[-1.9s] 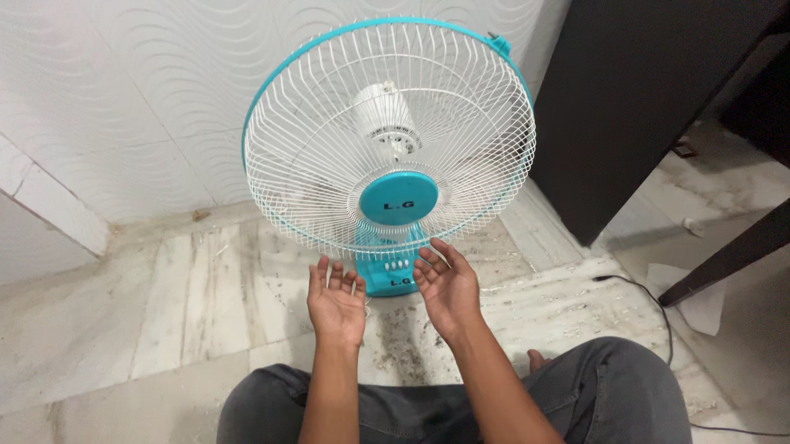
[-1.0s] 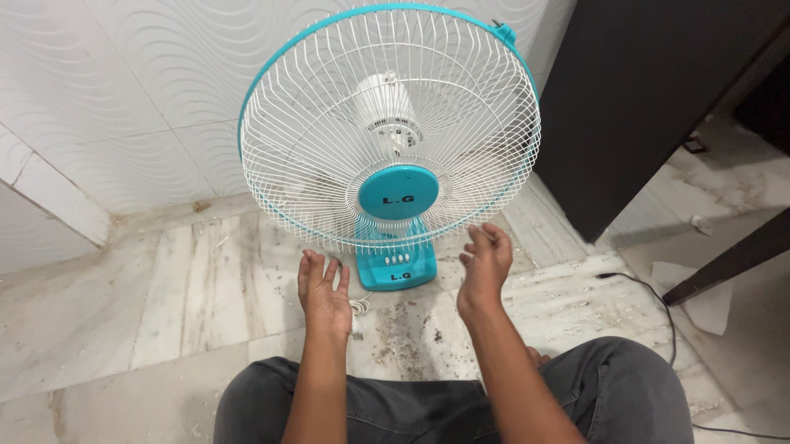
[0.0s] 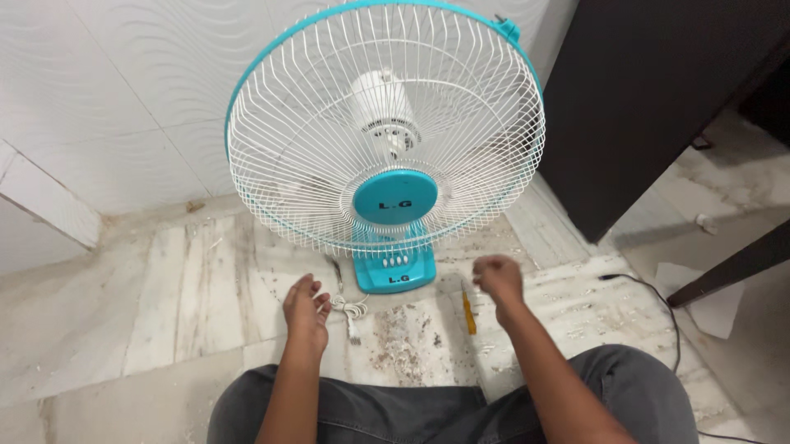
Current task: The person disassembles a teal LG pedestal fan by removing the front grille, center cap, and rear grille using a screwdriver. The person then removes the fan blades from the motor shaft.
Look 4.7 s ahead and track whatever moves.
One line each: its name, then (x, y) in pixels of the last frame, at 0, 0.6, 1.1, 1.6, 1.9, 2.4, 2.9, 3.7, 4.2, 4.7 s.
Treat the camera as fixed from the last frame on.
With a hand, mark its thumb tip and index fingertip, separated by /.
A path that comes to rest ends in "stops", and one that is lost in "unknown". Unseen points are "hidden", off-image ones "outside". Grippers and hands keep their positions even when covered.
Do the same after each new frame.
teal LG fan with white grille: (394, 179) (394, 179) (394, 179) (394, 179) (394, 185) (372, 182) (378, 175) (407, 232) stops
yellow-handled screwdriver: (468, 310) (501, 265) (535, 219) (531, 196) (527, 176) (522, 186) hidden hidden hidden hidden
left hand: (309, 279)/(311, 278) (356, 303)/(352, 296) (327, 261)/(299, 249) (312, 233)/(303, 222) (333, 242)/(306, 222) (304, 240)/(269, 214) (286, 148)/(263, 135) (342, 190)/(321, 178) (328, 203)/(310, 199) (272, 286)/(226, 262)
right hand: (478, 267)/(476, 267) (468, 316)/(462, 314) (524, 219)/(529, 207) (548, 150)/(534, 133) (488, 187)/(509, 146) (482, 195)/(497, 160) (481, 218)/(479, 214) (496, 275)/(486, 278) (492, 279)/(488, 281) (487, 280)/(483, 285)

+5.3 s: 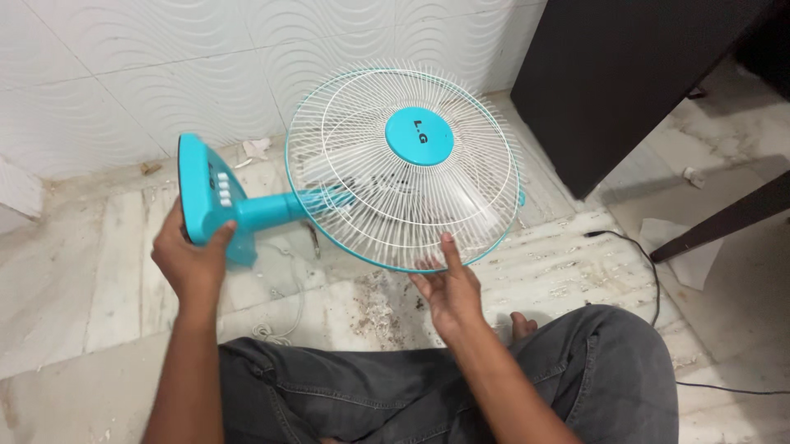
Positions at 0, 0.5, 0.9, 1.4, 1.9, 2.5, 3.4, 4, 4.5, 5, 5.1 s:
teal LG fan with white grille: (385, 176) (367, 175) (355, 171) (363, 180) (332, 194) (276, 221) (293, 198) (284, 211) (276, 213) stops
yellow-handled screwdriver: hidden hidden hidden hidden (481, 237) (434, 248) (419, 252) (449, 250) (472, 249) (440, 253) (439, 254)
left hand: (234, 225)/(194, 190) (219, 224)/(176, 205) (293, 215)/(273, 227) (316, 209)/(303, 206) (278, 226)/(269, 219) (236, 262)/(158, 239) (415, 220)/(399, 167) (417, 245)/(433, 203) (418, 237)/(429, 207) stops
right hand: (447, 240)/(436, 246) (414, 242)/(422, 253) (422, 260)/(414, 249) (496, 248)/(497, 248) (442, 228)/(460, 212) (392, 249)/(410, 231) (392, 234)/(392, 225) (418, 253)/(420, 244) (478, 245)/(469, 240) (443, 263)/(435, 260) (442, 263)/(433, 261)

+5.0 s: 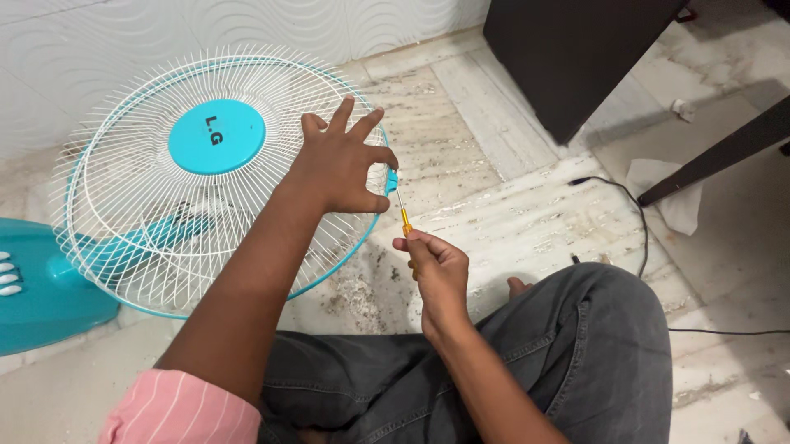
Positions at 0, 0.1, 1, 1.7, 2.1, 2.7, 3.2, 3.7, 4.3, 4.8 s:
yellow-handled screwdriver: (406, 226) (405, 227) (401, 229) (400, 220) (399, 210) (393, 202) (394, 200) (392, 207) stops
left hand: (377, 209)/(389, 172) (378, 209)/(389, 172) (379, 212)/(388, 174) (382, 207)/(389, 171) (378, 191)/(384, 157) (373, 187)/(382, 152) stops
right hand: (409, 237)/(401, 233) (408, 237)/(399, 235) (401, 235)/(395, 234) (394, 224)/(398, 230) (391, 210)/(402, 209) (400, 210)/(380, 211) (389, 208)/(380, 203) (396, 211)/(379, 211) (380, 208)/(386, 209) (401, 207)/(382, 207)

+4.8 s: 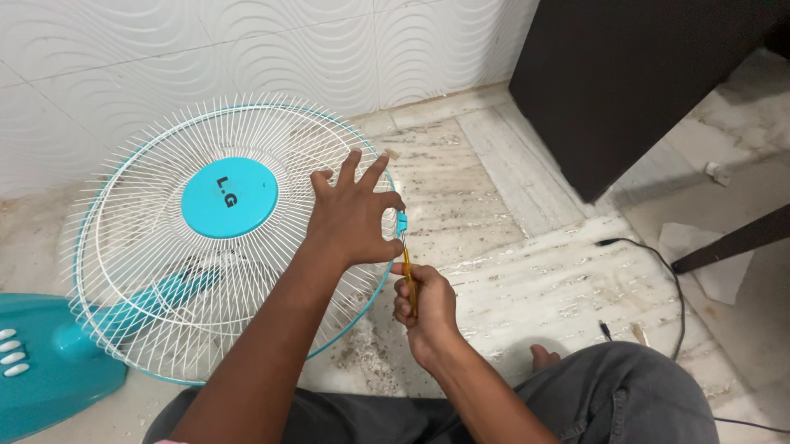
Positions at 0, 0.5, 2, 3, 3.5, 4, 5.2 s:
teal LG fan with white grille: (216, 252) (211, 252) (201, 243) (200, 243) (200, 247) stops
yellow-handled screwdriver: (409, 273) (410, 263) (398, 256) (399, 256) (407, 259) (400, 257) (397, 257)
left hand: (389, 251)/(397, 216) (390, 252)/(394, 214) (377, 251)/(390, 203) (377, 250)/(390, 205) (379, 255)/(389, 209) (382, 252)/(388, 207) (383, 206)/(387, 208)
right hand: (417, 270)/(397, 270) (405, 266)/(395, 267) (391, 268)/(383, 277) (394, 264)/(385, 270) (402, 264)/(408, 247) (404, 269)/(401, 247) (397, 263)/(384, 269)

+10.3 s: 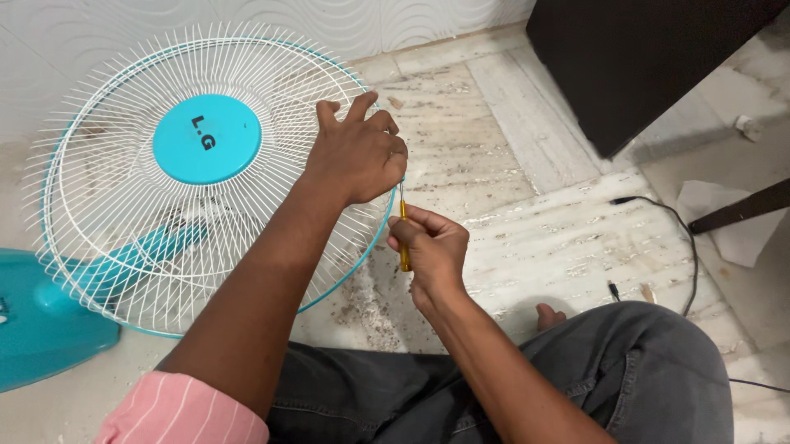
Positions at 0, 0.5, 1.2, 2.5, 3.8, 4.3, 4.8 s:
right hand: (390, 221)/(395, 209) (422, 216)/(397, 214) (396, 213)/(401, 219) (408, 212)/(391, 212) (400, 222)/(401, 207) (412, 219)/(408, 210) (393, 225)/(412, 206)

